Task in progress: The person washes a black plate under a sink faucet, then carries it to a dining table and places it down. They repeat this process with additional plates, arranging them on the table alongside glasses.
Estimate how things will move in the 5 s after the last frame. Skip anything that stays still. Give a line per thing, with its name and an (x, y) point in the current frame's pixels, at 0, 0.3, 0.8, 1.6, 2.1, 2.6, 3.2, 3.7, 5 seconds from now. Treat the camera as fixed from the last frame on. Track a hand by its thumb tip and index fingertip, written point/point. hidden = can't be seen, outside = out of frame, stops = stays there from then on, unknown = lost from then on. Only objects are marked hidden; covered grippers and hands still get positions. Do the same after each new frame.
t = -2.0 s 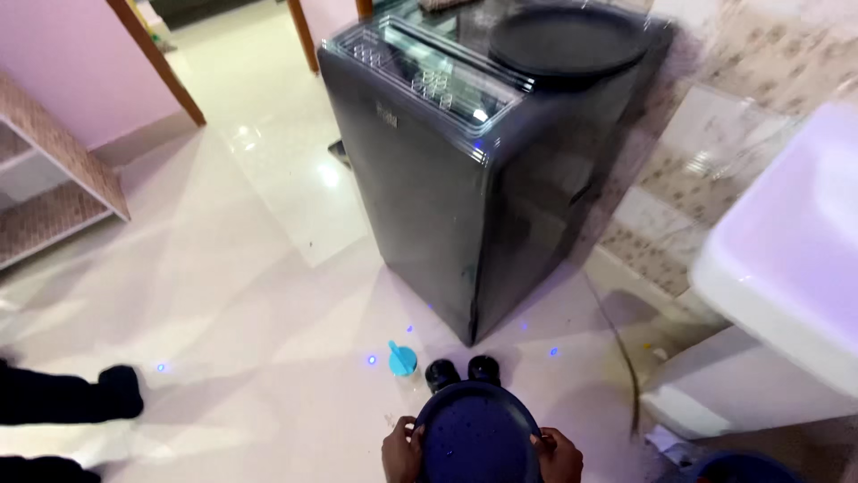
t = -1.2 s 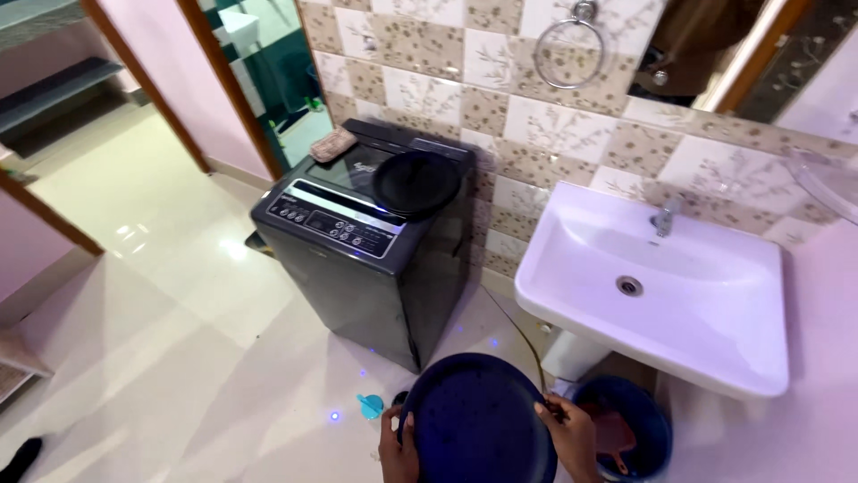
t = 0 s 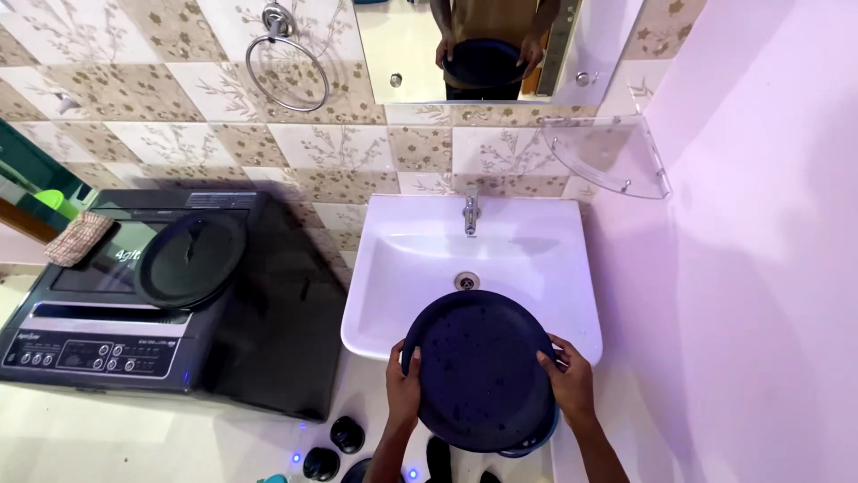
black plate: (480, 372) (478, 340) (467, 314) (472, 299) (475, 297) (478, 294) stops
left hand: (416, 347)/(415, 340) (419, 319)/(425, 321) (417, 291)/(423, 308) (422, 279)/(433, 287) (424, 273)/(436, 283) (426, 273)/(438, 279) (427, 272)/(437, 279) (429, 272)/(441, 282) (431, 274)/(443, 283)
right hand: (537, 355)/(546, 336) (531, 326)/(540, 309) (495, 248)/(504, 243) (479, 219)/(476, 221) (499, 225)/(499, 225) (465, 276)/(478, 251) (481, 257)/(483, 250) (490, 216)/(487, 218) (439, 288)/(442, 259)

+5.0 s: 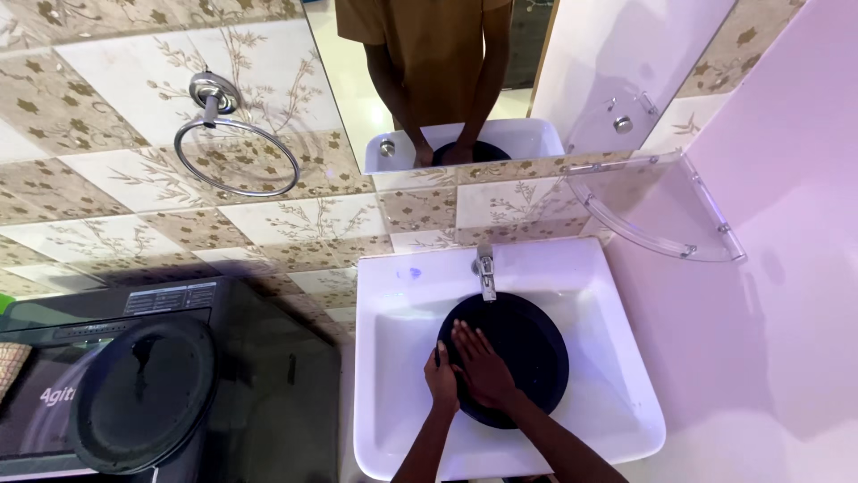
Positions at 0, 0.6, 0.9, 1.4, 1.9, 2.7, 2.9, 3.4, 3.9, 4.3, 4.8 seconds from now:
left hand: (441, 342)/(455, 347) (438, 350)/(451, 351) (439, 352)/(450, 352) (434, 350)/(444, 352) (436, 354)/(441, 357) (438, 363)/(455, 363) (438, 361)/(457, 367) (439, 358)/(445, 358) (441, 356)/(446, 358) (442, 356)/(447, 363) (433, 353)/(448, 354)
right hand: (454, 365)/(454, 330) (500, 344)/(515, 313) (458, 348)/(466, 315) (459, 407)/(452, 371) (513, 378)/(529, 344) (470, 363)/(480, 327) (459, 387)/(456, 350) (495, 392)/(495, 356) (496, 351)/(510, 320) (459, 355)/(471, 320) (473, 415)/(464, 380)

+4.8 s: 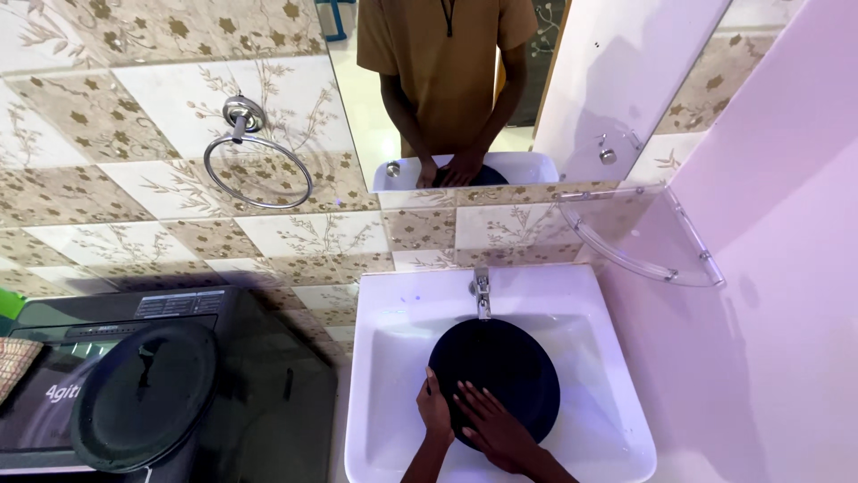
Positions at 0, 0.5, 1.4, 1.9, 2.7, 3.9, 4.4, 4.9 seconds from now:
right hand: (463, 430)/(456, 396) (511, 388)/(530, 357) (447, 403)/(442, 367) (500, 415)/(503, 378) (474, 348)/(490, 320) (513, 389)/(525, 356) (473, 356)/(486, 326) (451, 394)/(448, 359)

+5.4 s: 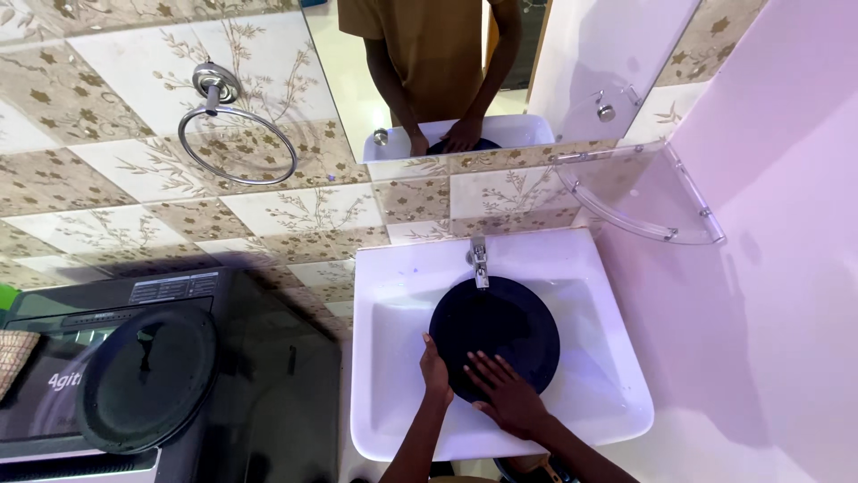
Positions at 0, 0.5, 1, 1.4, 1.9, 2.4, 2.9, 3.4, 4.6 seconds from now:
left hand: (424, 335)/(445, 335) (422, 329)/(446, 340) (428, 337)/(446, 336) (432, 337)/(454, 354) (432, 338)/(455, 351) (420, 336)/(443, 352) (427, 334)/(450, 348) stops
right hand: (474, 405)/(468, 367) (499, 365)/(513, 328) (454, 371)/(444, 340) (448, 346)/(440, 316) (474, 326)/(476, 296) (500, 353)/(510, 319) (453, 377)/(446, 343) (465, 332)/(471, 299) (491, 366)/(500, 330)

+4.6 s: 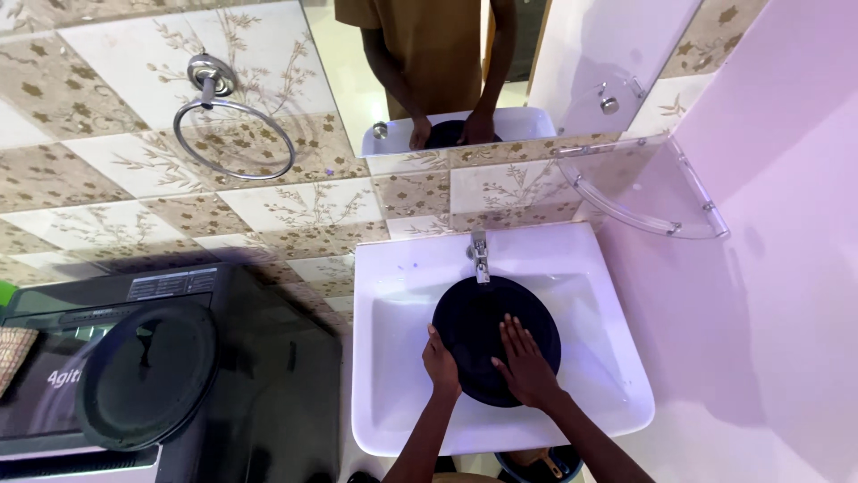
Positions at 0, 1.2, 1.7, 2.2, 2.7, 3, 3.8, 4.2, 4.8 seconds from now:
left hand: (429, 326)/(453, 340) (421, 327)/(445, 331) (421, 323)/(448, 332) (428, 320)/(448, 347) (420, 324)/(443, 346) (424, 324)/(451, 340) (430, 325)/(443, 355) (427, 325)/(446, 351) (429, 326)/(453, 345)
right hand: (494, 358)/(503, 322) (482, 363)/(498, 326) (448, 359)/(437, 327) (470, 310)/(471, 279) (495, 347)/(510, 315) (469, 370)/(471, 333) (453, 337)/(456, 305) (464, 383)/(453, 351) (540, 351)/(554, 317)

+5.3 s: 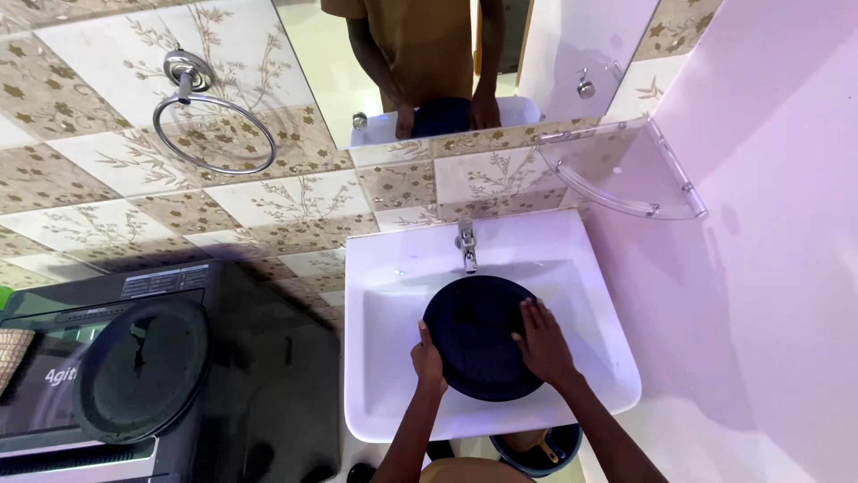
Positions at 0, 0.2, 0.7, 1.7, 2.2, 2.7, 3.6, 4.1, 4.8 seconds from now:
black plate: (484, 338) (487, 340) (484, 345) (486, 349) (484, 353) (477, 350) (453, 369) (325, 409) (173, 386)
left hand: (420, 323)/(447, 336) (419, 324)/(444, 340) (421, 324)/(430, 347) (427, 329)/(441, 337) (426, 332)/(441, 338) (422, 341)/(440, 347) (378, 400)/(379, 381) outside/(249, 468) (92, 479)/(89, 472)
right hand: (516, 334)/(526, 304) (494, 344)/(499, 318) (495, 350)/(497, 329) (500, 350)/(501, 333) (500, 350)/(501, 338) (521, 352)/(525, 328) (515, 353)/(516, 335) (385, 350)/(379, 333) (237, 320)/(237, 306)

